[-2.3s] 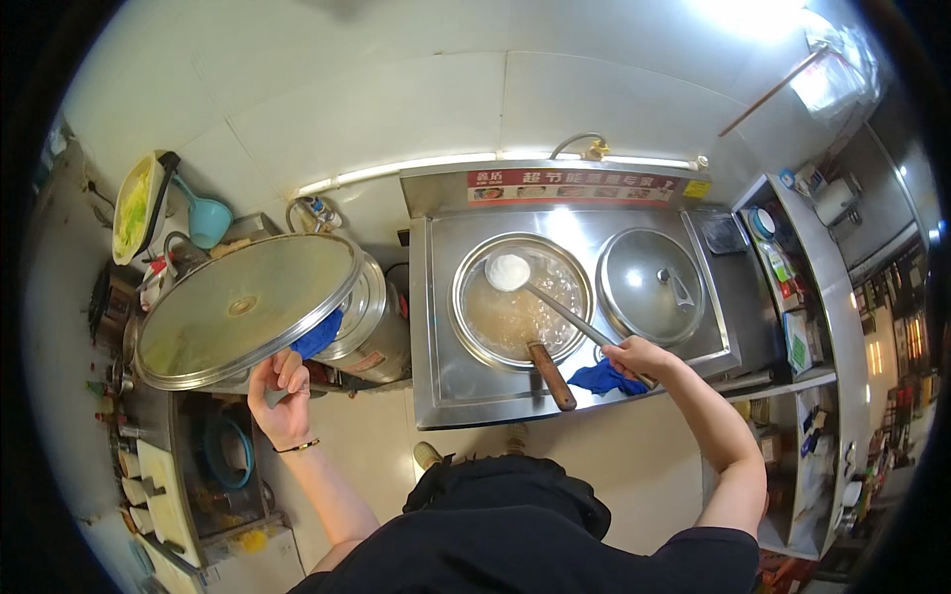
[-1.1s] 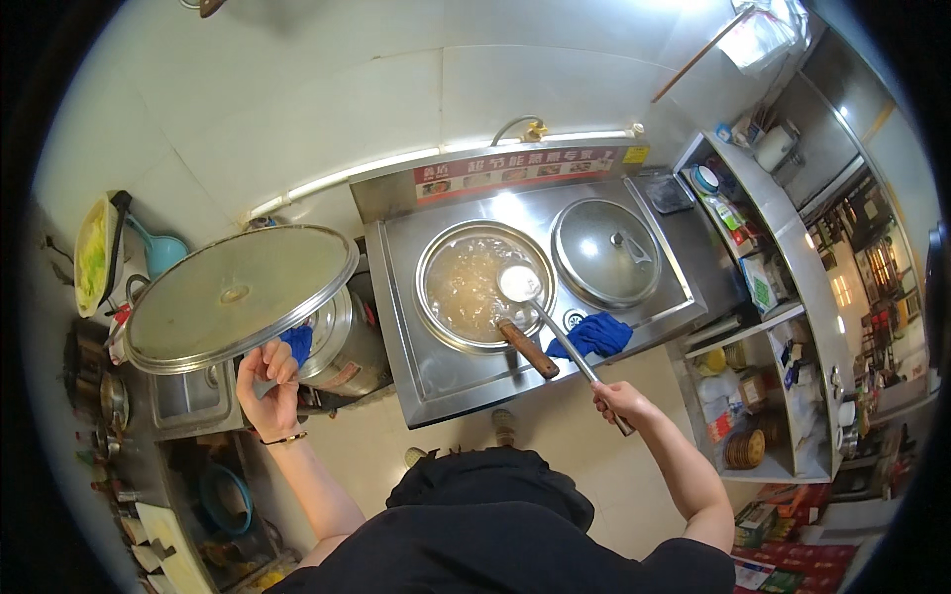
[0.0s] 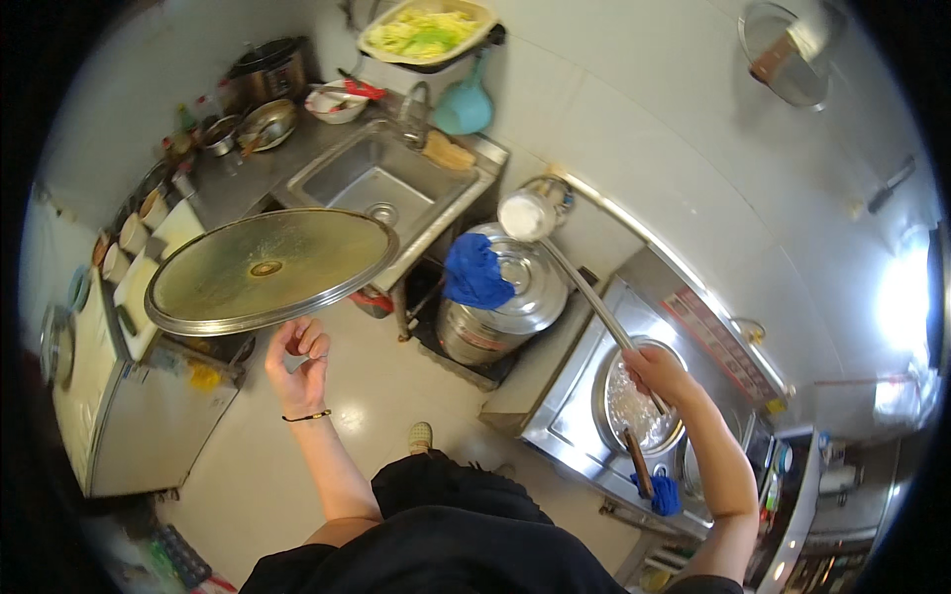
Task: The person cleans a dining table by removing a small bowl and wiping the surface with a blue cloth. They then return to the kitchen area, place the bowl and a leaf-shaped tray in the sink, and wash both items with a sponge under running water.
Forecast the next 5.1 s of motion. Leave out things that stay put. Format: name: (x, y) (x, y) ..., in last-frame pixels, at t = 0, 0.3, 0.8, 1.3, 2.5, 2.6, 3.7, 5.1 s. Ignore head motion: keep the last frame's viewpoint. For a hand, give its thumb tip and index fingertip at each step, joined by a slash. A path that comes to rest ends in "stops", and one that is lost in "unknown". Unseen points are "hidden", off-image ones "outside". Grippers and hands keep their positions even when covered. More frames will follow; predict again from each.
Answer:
large glass pot lid: (269, 270) (189, 326) (286, 262) (646, 299) (628, 282) (623, 277) (517, 257) (270, 259)
long steel ladle: (575, 278) (462, 212) (610, 243) (702, 452) (680, 465) (682, 460) (673, 420) (376, 273)
left hand: (288, 328)/(287, 323) (218, 376)/(220, 386) (294, 322)/(310, 305) (623, 347)/(610, 355) (605, 321)/(603, 330) (598, 320)/(597, 328) (495, 313)/(498, 311) (261, 330)/(271, 321)
right hand: (626, 354)/(634, 377) (526, 261)/(540, 259) (662, 339)/(668, 346) (710, 531)/(703, 544) (676, 511)/(663, 528) (678, 504)/(667, 521) (670, 479)/(663, 500) (414, 268)/(406, 280)

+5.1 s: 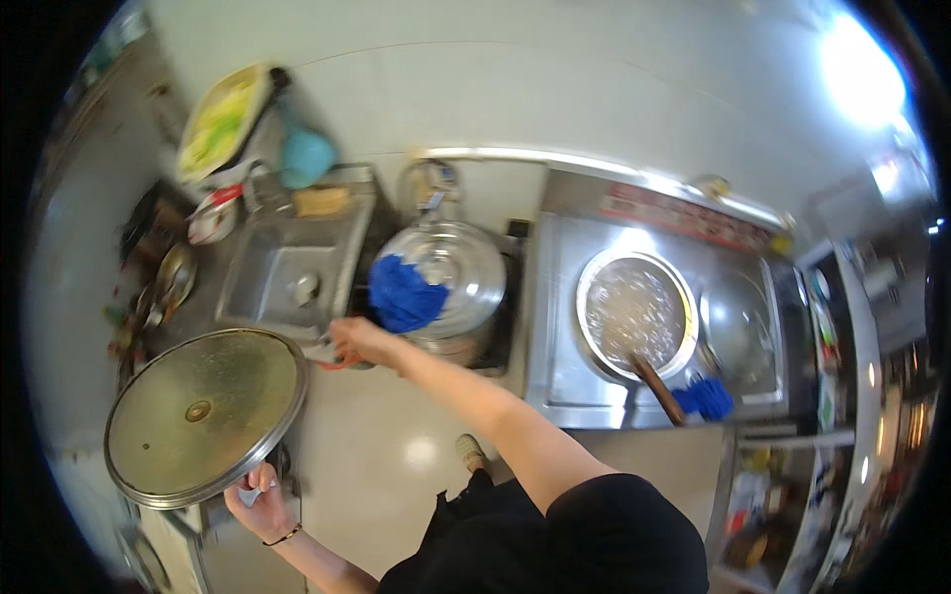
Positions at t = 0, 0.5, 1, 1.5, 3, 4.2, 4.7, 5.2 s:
large glass pot lid: (204, 417) (450, 266) (552, 265) (531, 299) (641, 327) (652, 320) stops
wire strainer with wooden handle: (642, 367) (642, 367) (656, 372) (673, 361) (780, 343) (795, 317) stops
blue cleaning cloth: (703, 399) (703, 399) (703, 399) (703, 399) (703, 399) (703, 399) (681, 413) (699, 555)
left hand: (230, 470)/(232, 460) (426, 344)/(436, 347) (530, 341)/(536, 354) (530, 374)/(538, 378) (622, 338)/(615, 322) (657, 325)/(642, 306) (590, 446)/(570, 433) (577, 403)/(579, 409)
right hand: (339, 326)/(340, 339) (677, 403)/(647, 404) (654, 404)/(652, 410) (671, 413)/(677, 398) (761, 420)/(756, 417) (747, 383)/(756, 369) (688, 433)/(690, 424) (691, 559)/(696, 553)

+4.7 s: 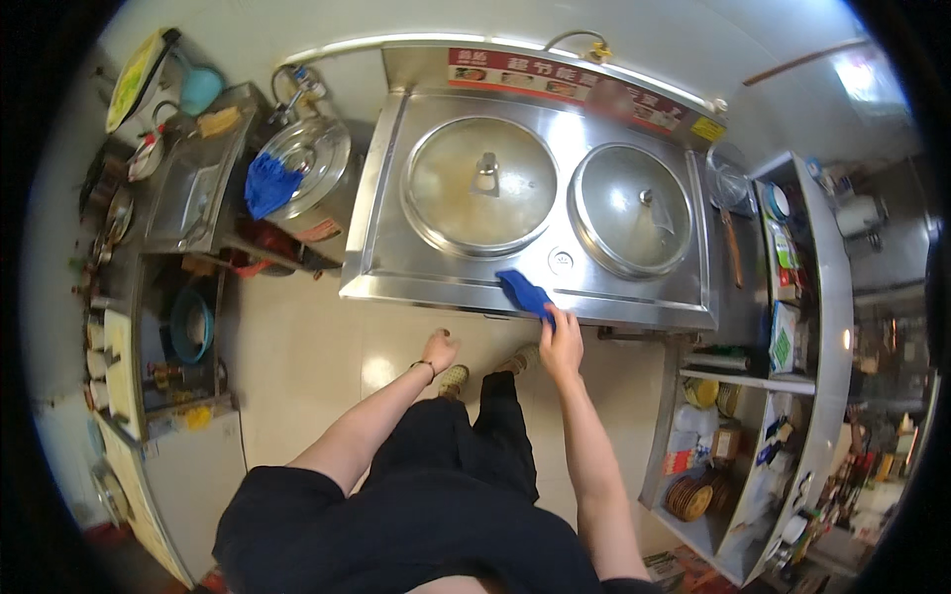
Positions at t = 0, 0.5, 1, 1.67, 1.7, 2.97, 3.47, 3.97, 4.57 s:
blue cleaning cloth: (526, 294) (597, 489) (588, 555) outside outside (824, 523) (847, 454) (861, 419) (877, 384)
left hand: (455, 339)/(438, 324) (460, 296)/(464, 303) (455, 316)/(445, 313) (652, 504)/(650, 497) (658, 522)/(656, 516) (825, 498)/(819, 492) (849, 440)/(850, 443) (868, 409)/(865, 413) (880, 382)/(878, 384)
right hand: (550, 325)/(551, 312) (591, 492)/(599, 486) (592, 549)/(593, 545) outside outside (828, 521)/(827, 515) (853, 446)/(850, 445) (863, 410)/(861, 406) (877, 381)/(876, 380)

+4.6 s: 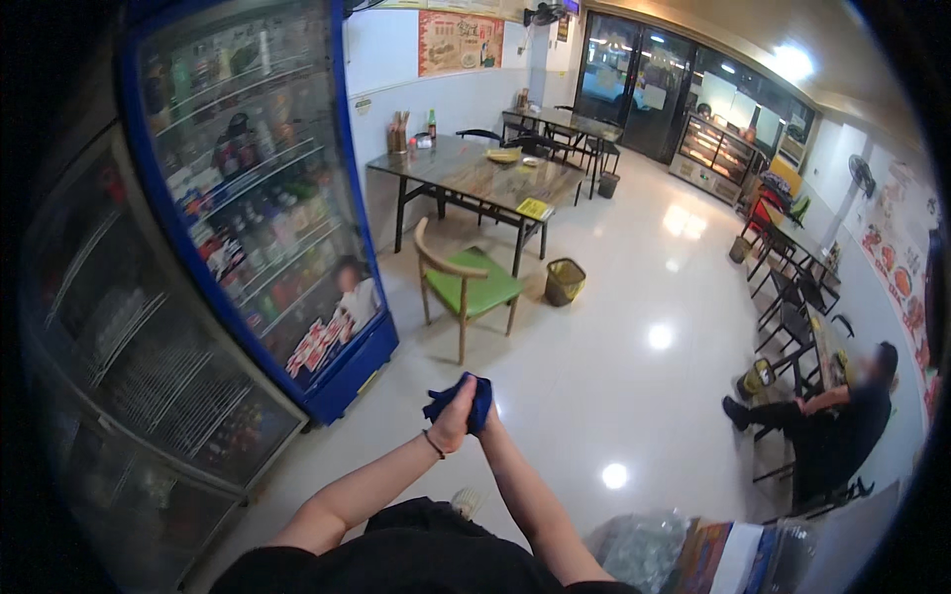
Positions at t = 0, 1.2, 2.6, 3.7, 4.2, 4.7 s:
blue cleaning cloth: (465, 404) (626, 224) (560, 180) stops
small white sauce bowl: (530, 160) (530, 160) (528, 173) (512, 159) stops
pair of wooden chopsticks: hidden (492, 160) (492, 160) (472, 150) (458, 156) (484, 139)
red chopstick wrapper: hidden (458, 157) (458, 157) (458, 157) (454, 163) (478, 146)
left hand: (470, 383)/(488, 383) (647, 217)/(641, 215) (522, 186)/(521, 190) (510, 172)/(510, 175) (503, 168)/(500, 173) (535, 179)/(532, 180)
right hand: (477, 379)/(469, 383) (627, 229)/(620, 230) (553, 175)/(548, 174) (473, 156)/(471, 159) (459, 160)/(456, 160) (486, 146)/(484, 147)

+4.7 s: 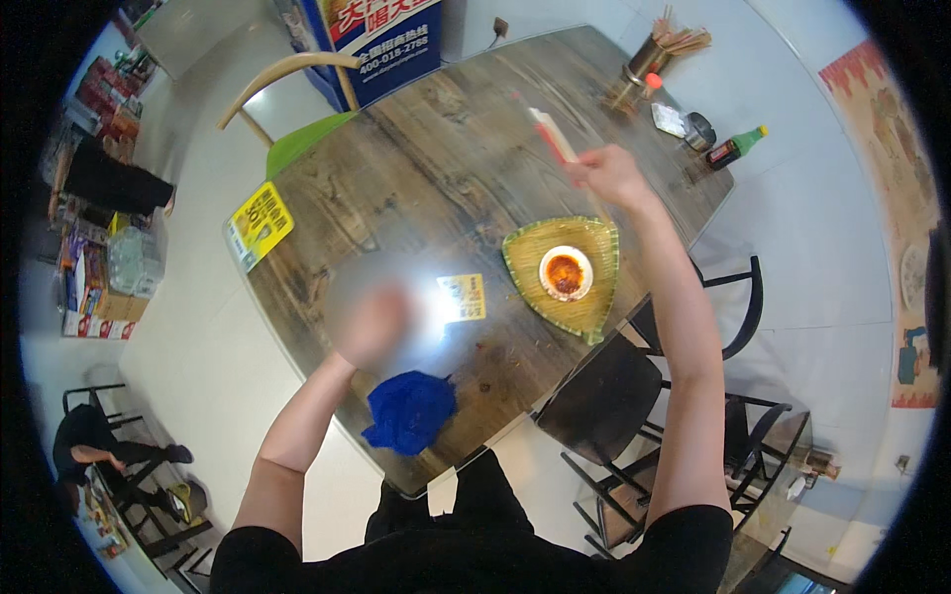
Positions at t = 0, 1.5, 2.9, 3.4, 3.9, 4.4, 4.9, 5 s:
red chopstick wrapper: (551, 144) (279, 389) hidden hidden hidden hidden hidden hidden
green sauce bottle with yellow cap: (736, 147) (736, 147) (730, 140) (721, 146) (692, 80) (670, 80) (668, 72) (668, 72)
left hand: (400, 310)/(404, 303) (278, 407)/(279, 398) (510, 366)/(531, 370) (430, 308)/(441, 310) (408, 295)/(418, 294) (372, 329)/(381, 328) (396, 310)/(405, 307) (397, 313)/(405, 309)
right hand: (562, 174)/(570, 178) (308, 422)/(306, 403) (703, 145)/(729, 154) (727, 123)/(739, 130) (696, 71)/(702, 72) (677, 68)/(693, 68) (676, 80)/(683, 77) (669, 98)/(669, 96)

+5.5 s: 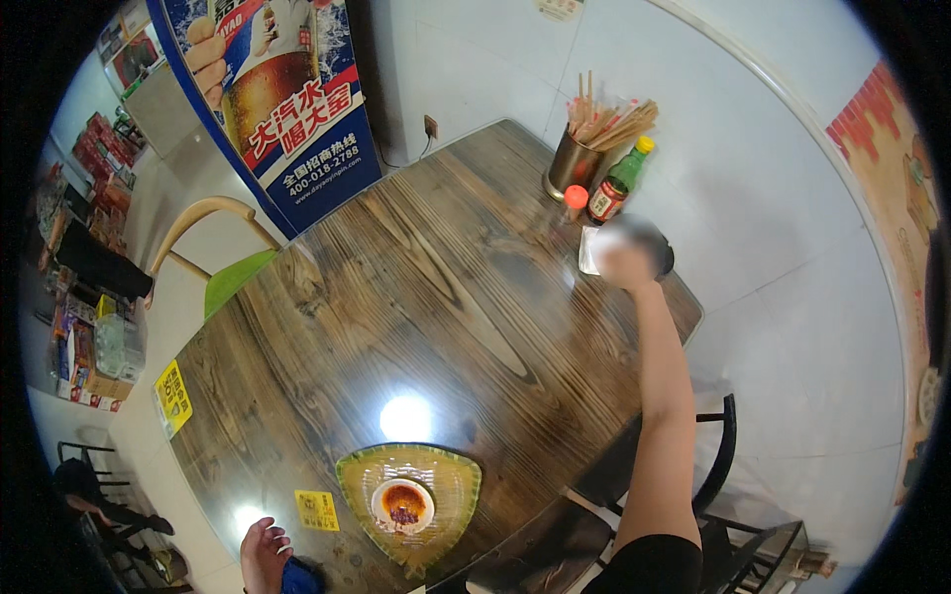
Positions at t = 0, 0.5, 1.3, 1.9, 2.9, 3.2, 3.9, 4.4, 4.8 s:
small white sauce bowl: (403, 506) (403, 506) (403, 506) (403, 506) (403, 506) (403, 506) (270, 456) (241, 484) (228, 491)
yellow-green leaf-shaped tray: (409, 503) (409, 503) (409, 503) (409, 503) (409, 503) (414, 491) (280, 460) (248, 486) (236, 494)
white paper napkin: (596, 251) (593, 256) (557, 373) (567, 363) (544, 374) (537, 394) (485, 438) (437, 462) (382, 479)
left hand: (253, 525)/(269, 524) (254, 531)/(269, 526) (344, 491)/(343, 474) (558, 393)/(571, 367) (388, 524)/(374, 529) (427, 542)/(440, 539) (285, 510)/(300, 514) (257, 523)/(266, 525) (246, 528)/(258, 533)
right hand: (613, 262)/(604, 258) (612, 253)/(614, 254) (569, 364)/(569, 349) (605, 409)/(612, 399) (532, 397)/(545, 368) (528, 417)/(542, 389) (483, 470)/(480, 439) (441, 484)/(430, 466) (390, 499)/(379, 490)

